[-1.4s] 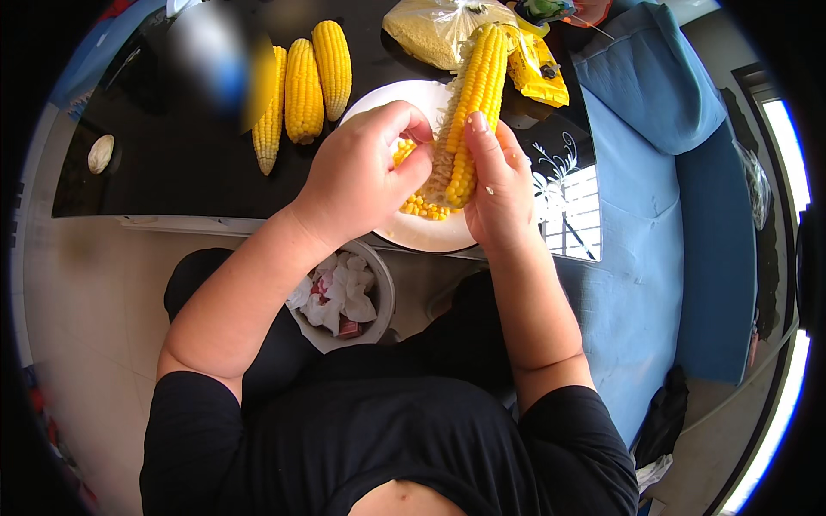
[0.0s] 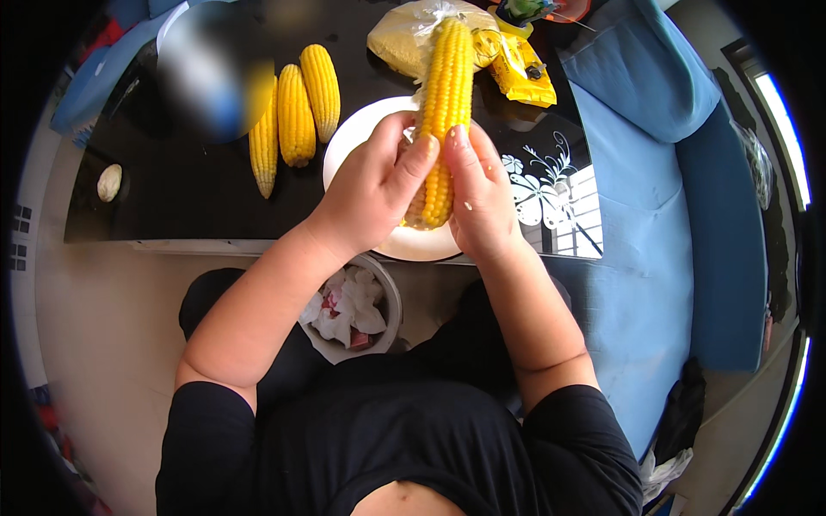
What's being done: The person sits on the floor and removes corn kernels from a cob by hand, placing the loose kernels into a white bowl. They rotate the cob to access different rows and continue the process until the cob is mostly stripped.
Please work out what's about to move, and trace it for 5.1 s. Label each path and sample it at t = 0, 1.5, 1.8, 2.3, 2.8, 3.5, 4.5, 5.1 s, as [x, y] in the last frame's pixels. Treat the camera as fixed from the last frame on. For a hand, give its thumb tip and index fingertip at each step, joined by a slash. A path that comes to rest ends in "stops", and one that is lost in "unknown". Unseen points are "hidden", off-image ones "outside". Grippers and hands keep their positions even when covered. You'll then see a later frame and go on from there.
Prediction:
partly shelled yellow corn cob: [441, 123] [434, 124] [430, 123] [432, 123] [440, 126] [421, 130] [428, 134] [420, 142]
left hand: [421, 139]/[427, 128] [408, 128]/[412, 122] [412, 125]/[417, 129] [399, 119]/[414, 119] [408, 124]/[416, 124] [415, 126]/[411, 119] [390, 107]/[412, 113] [405, 113]/[409, 110]
right hand: [455, 128]/[430, 116] [448, 131]/[426, 112] [437, 140]/[421, 113] [442, 136]/[422, 113] [459, 132]/[441, 105] [405, 170]/[431, 114] [426, 153]/[431, 110] [395, 186]/[428, 122]

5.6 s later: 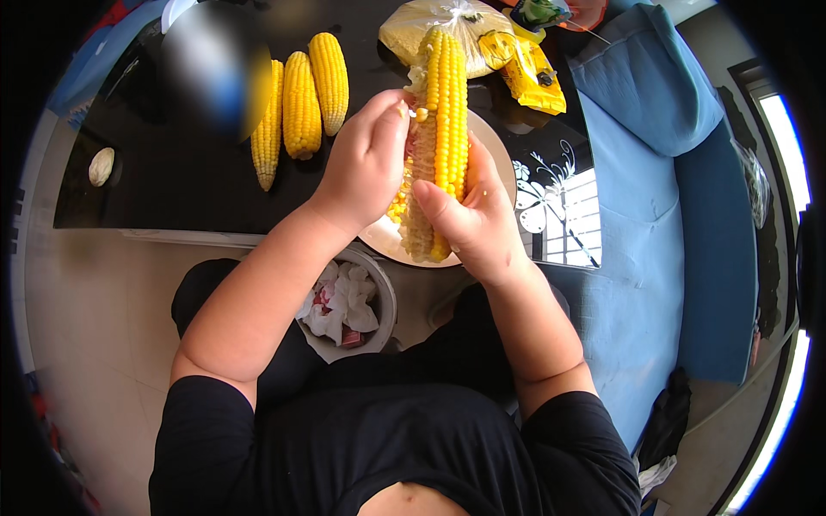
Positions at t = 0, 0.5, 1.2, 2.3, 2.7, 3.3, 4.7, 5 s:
partly shelled yellow corn cob: [436, 144] [431, 151] [427, 151] [428, 152] [420, 152] [428, 150] [521, 157] [527, 157]
left hand: [406, 108]/[415, 112] [413, 114]/[412, 109] [401, 101]/[403, 116] [391, 86]/[404, 95] [382, 78]/[404, 98] [388, 72]/[408, 101] [429, 131]/[431, 162] [428, 172]/[416, 167]
right hand: [414, 192]/[442, 123] [408, 204]/[438, 130] [409, 207]/[432, 132] [414, 207]/[436, 135] [407, 219]/[436, 136] [418, 213]/[442, 135] [515, 177]/[513, 132] [524, 175]/[519, 131]

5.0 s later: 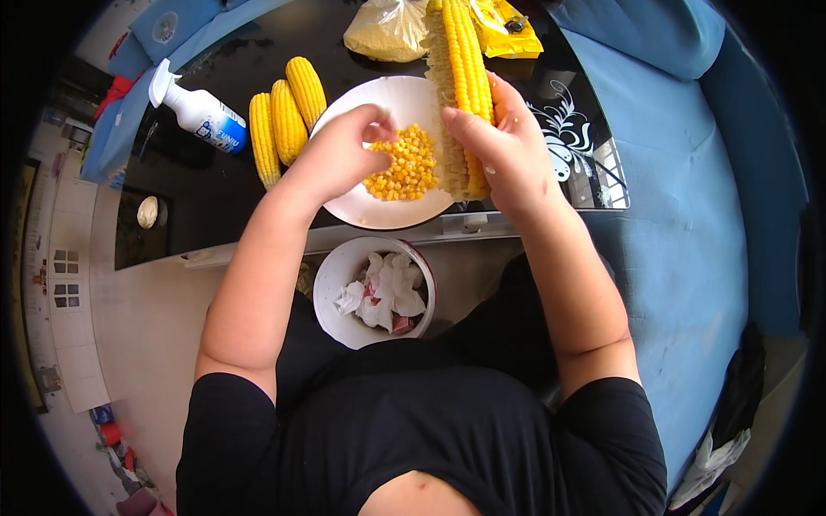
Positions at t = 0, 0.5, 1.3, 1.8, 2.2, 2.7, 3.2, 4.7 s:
partly shelled yellow corn cob: [460, 98] [436, 102] [416, 79] [418, 85] [433, 98] stops
left hand: [395, 145]/[387, 145] [411, 153]/[398, 111] [361, 155]/[369, 124] [378, 162]/[384, 125] [395, 164]/[400, 139] [393, 162]/[406, 129] [391, 154]/[404, 124] [391, 153]/[397, 122]
right hand: [447, 114]/[454, 78] [450, 85]/[437, 81] [418, 84]/[412, 62] [419, 83]/[419, 54] [437, 86]/[429, 69] [433, 87]/[423, 69] stops

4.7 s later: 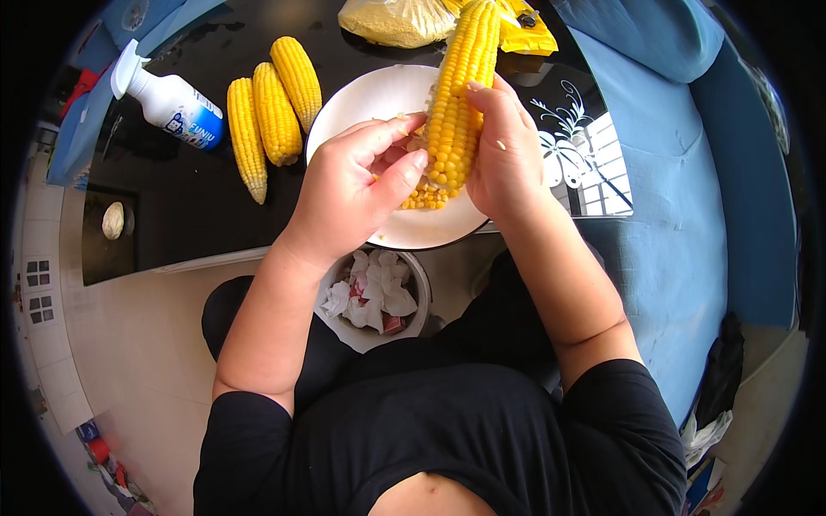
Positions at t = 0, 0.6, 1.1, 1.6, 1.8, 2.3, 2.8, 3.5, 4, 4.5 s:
left hand: [421, 160]/[424, 121] [410, 153]/[418, 121] [416, 160]/[422, 128] [417, 156]/[424, 126] [416, 157]/[422, 128] [418, 154]/[425, 126] [423, 155]/[419, 110] stops
right hand: [471, 86]/[451, 65] [467, 90]/[447, 64] [459, 94]/[443, 65] [463, 92]/[448, 65] [463, 92]/[448, 66] [462, 93]/[448, 65] [466, 81]/[447, 70] [466, 78]/[441, 71] [464, 78]/[439, 73] [455, 83]/[435, 75]

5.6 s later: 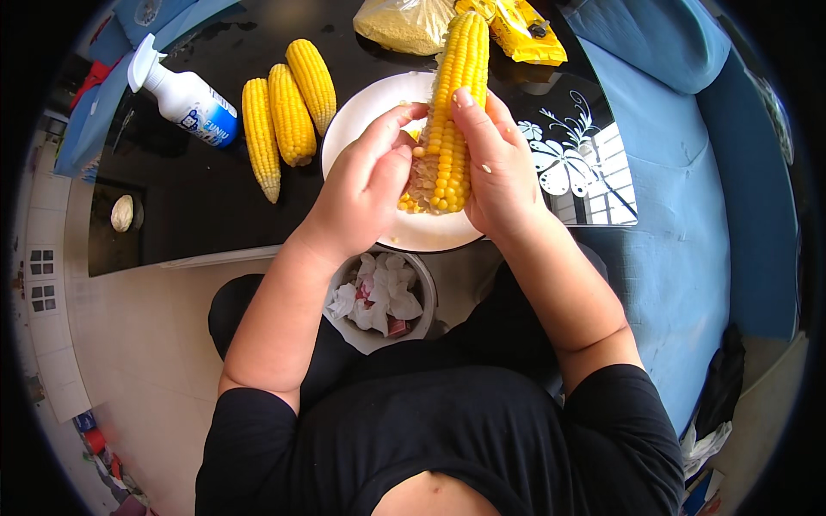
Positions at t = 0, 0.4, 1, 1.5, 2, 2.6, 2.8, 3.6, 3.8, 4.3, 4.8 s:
right hand: [461, 93]/[441, 87] [454, 98]/[439, 92] [451, 98]/[436, 91] [452, 96]/[437, 89] [456, 97]/[437, 87] [443, 103]/[431, 90] [445, 102]/[431, 92] [456, 99]/[440, 81] [451, 103]/[437, 77] stops

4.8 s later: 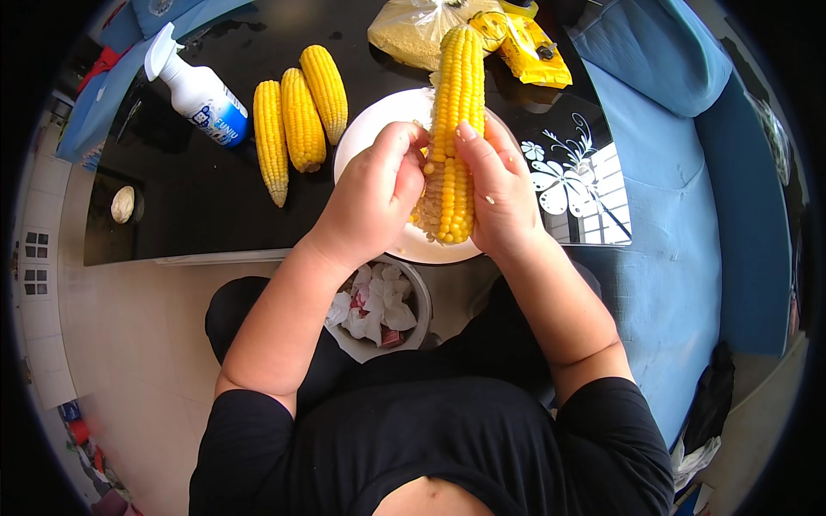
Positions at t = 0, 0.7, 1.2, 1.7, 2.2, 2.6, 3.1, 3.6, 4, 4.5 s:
left hand: [420, 164]/[424, 143] [421, 160]/[423, 143] [419, 161]/[425, 145] [421, 156]/[425, 150] [419, 159]/[424, 149] [424, 158]/[430, 146] [437, 154]/[428, 152] [431, 159]/[422, 143] [442, 151]/[422, 147] [433, 148]/[424, 140]
right hand: [465, 122]/[447, 104] [465, 124]/[448, 105] [457, 128]/[441, 106] [459, 127]/[440, 107] [449, 133]/[437, 109] [458, 127]/[440, 106] [465, 132]/[450, 110] [481, 130]/[460, 111] [472, 132]/[451, 113] [477, 127]/[453, 107]

